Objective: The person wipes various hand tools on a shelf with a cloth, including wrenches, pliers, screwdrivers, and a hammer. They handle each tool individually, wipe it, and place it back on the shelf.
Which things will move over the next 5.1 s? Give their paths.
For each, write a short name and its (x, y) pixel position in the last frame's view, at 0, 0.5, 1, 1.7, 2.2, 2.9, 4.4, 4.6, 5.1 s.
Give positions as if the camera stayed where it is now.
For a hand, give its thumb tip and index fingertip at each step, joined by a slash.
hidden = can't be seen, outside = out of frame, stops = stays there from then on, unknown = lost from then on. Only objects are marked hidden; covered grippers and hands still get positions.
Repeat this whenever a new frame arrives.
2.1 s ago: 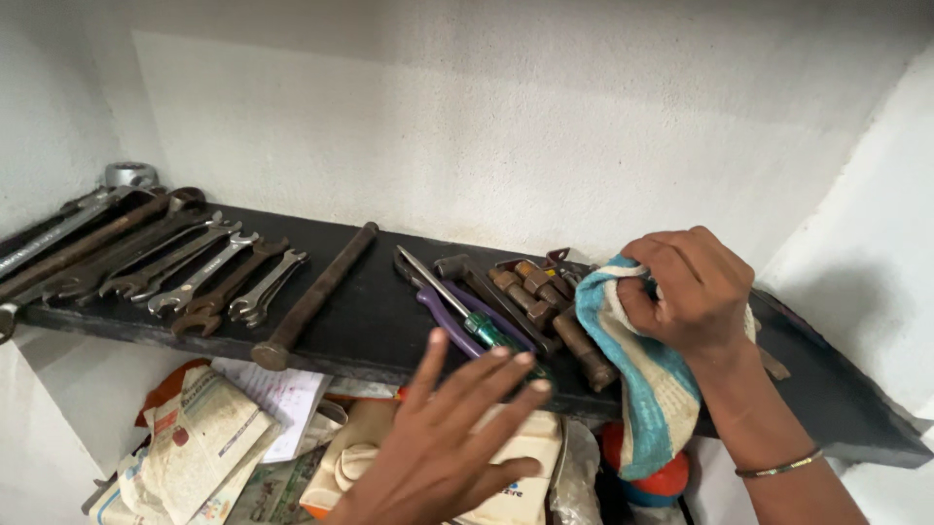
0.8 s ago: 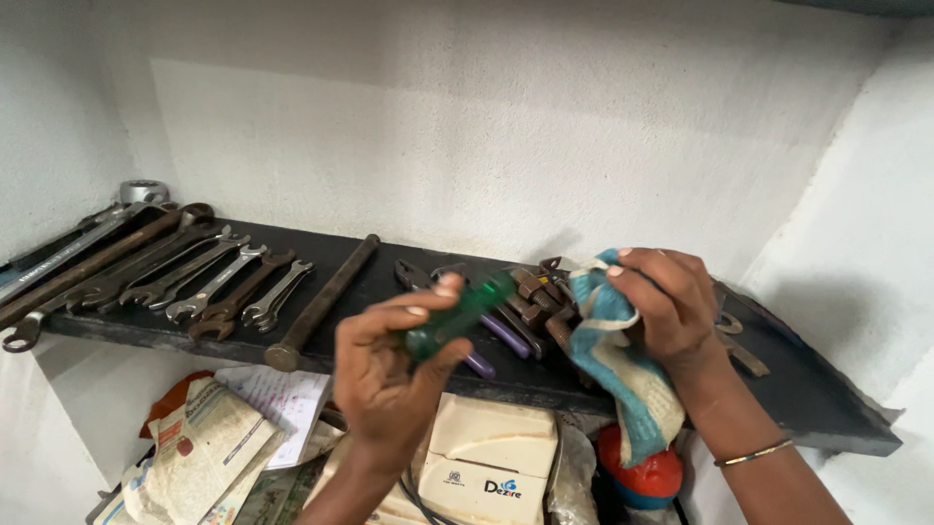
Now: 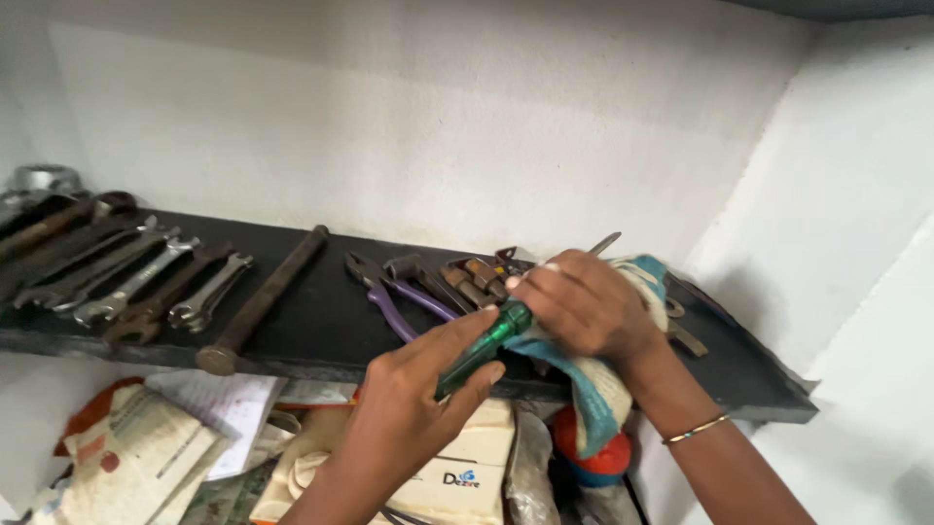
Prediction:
blue and white striped cloth: (591, 372) (595, 370) (598, 362) (606, 356) (587, 341) (580, 353) stops
green-handled screwdriver: (511, 321) (495, 358) (488, 376) (507, 367) (437, 414) (308, 354) (288, 316) (289, 307) (314, 304)
left hand: (494, 370)/(487, 316) (465, 425)/(470, 381) (471, 437)/(471, 399) (487, 433)/(483, 396) (388, 461)/(383, 442) (312, 407)/(295, 377) (268, 380)/(272, 377) (271, 363)/(272, 358) (303, 362)/(296, 354)
right hand: (532, 287)/(521, 277) (532, 275)/(530, 264) (543, 261)/(536, 253) (547, 259)/(541, 249) (585, 221)/(571, 204) (570, 244)/(550, 231) (559, 257)/(542, 247) stops

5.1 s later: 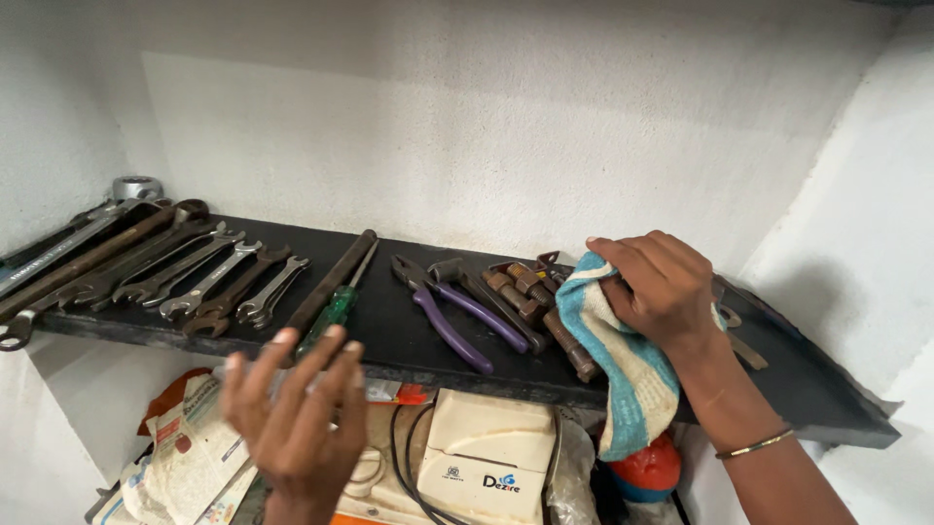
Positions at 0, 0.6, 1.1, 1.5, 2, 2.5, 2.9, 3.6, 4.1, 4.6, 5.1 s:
blue and white striped cloth: (622, 359) (807, 344) (548, 471) (512, 469) (516, 462) (513, 459) (524, 458) (527, 451) (531, 449) (535, 448) (533, 461)
large rusty bolt: (572, 349) (572, 349) (572, 349) (572, 349) (606, 337) (697, 286) hidden hidden hidden hidden hidden
bunch of rusty bolts with nuts: (520, 290) (520, 290) (520, 290) (520, 290) (520, 290) (520, 290) (520, 290) (538, 288) (540, 268) (637, 229) (662, 285)
left hand: (357, 353)/(351, 345) (474, 349)/(458, 319) (507, 503)/(483, 353) (485, 438)/(486, 417) (487, 437)/(477, 420) (488, 425)/(474, 416) (504, 426)/(483, 407) (509, 420)/(482, 399) (511, 419)/(489, 399) (504, 422)/(486, 406) (504, 421)/(480, 408)
right hand: (609, 262)/(594, 245) (900, 252)/(882, 251) (566, 385)/(550, 354) (518, 433)/(522, 366) (596, 357)/(616, 322) (689, 295)/(707, 282) (620, 285)/(641, 265) (521, 296)/(501, 264) (532, 274)/(530, 264) (610, 204)/(609, 202) (649, 264)/(659, 274)

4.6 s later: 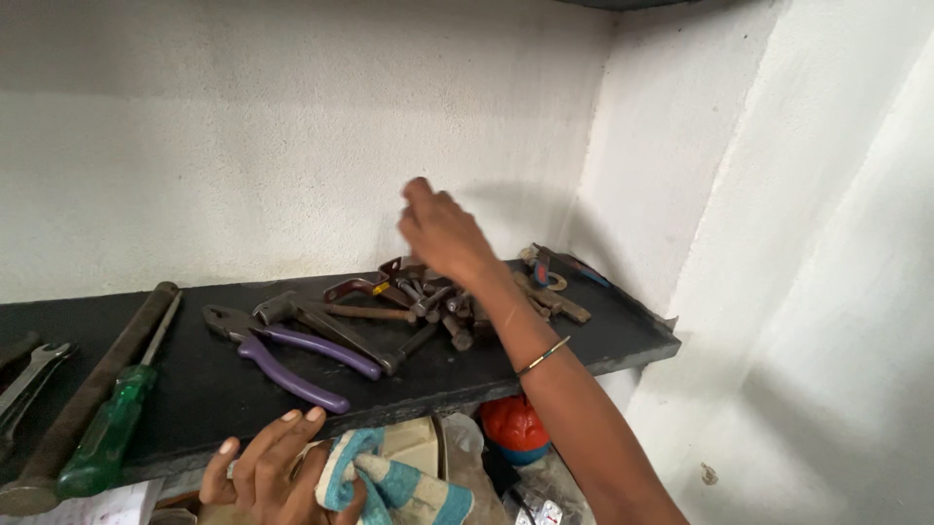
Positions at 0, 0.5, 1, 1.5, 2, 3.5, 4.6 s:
blue and white striped cloth: (391, 481) (390, 497) (386, 501) (369, 499) (372, 499) (378, 489) (363, 487)
bunch of rusty bolts with nuts: (426, 238) (473, 280) (461, 280) stops
dark metal socket wrench: (336, 330) (336, 330) (336, 330) (302, 333) (316, 291) (463, 260) (458, 261)
left hand: (351, 468)/(329, 458) (349, 470)/(322, 463) (344, 473)/(318, 464) (339, 479)/(312, 460) (340, 480)/(311, 466) (344, 470)/(324, 467) (334, 480)/(309, 461)
right hand: (409, 213)/(409, 210) (464, 260)/(475, 267) (444, 235)/(445, 228) (303, 343)/(349, 331) (330, 286)/(347, 300) (474, 264)/(478, 254) (290, 389)/(302, 352)

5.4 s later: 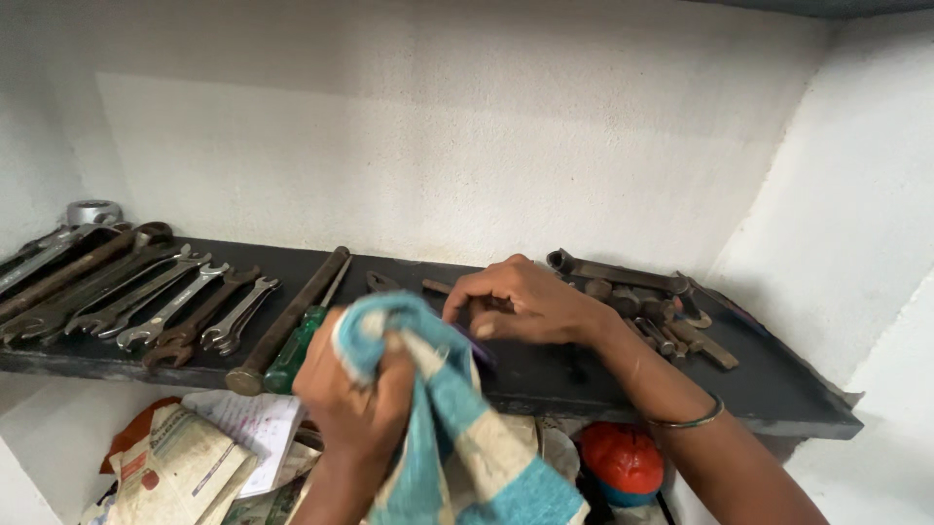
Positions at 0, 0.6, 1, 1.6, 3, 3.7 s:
blue and white striped cloth: (445, 423) (488, 376) (488, 349) (477, 367) (519, 265) (517, 266)
purple-handled pliers: (438, 318) (438, 318) (438, 318) (410, 297) (418, 362) (413, 372)
left hand: (392, 338)/(391, 319) (488, 302)/(458, 239) (440, 306)/(430, 283) (398, 292)/(404, 284) (483, 458)/(461, 393) (390, 427)/(368, 389)
right hand: (475, 336)/(455, 323) (500, 297)/(472, 282) (500, 304)/(469, 284) (488, 404)/(451, 337) (500, 281)/(505, 238) (500, 282)/(502, 241)

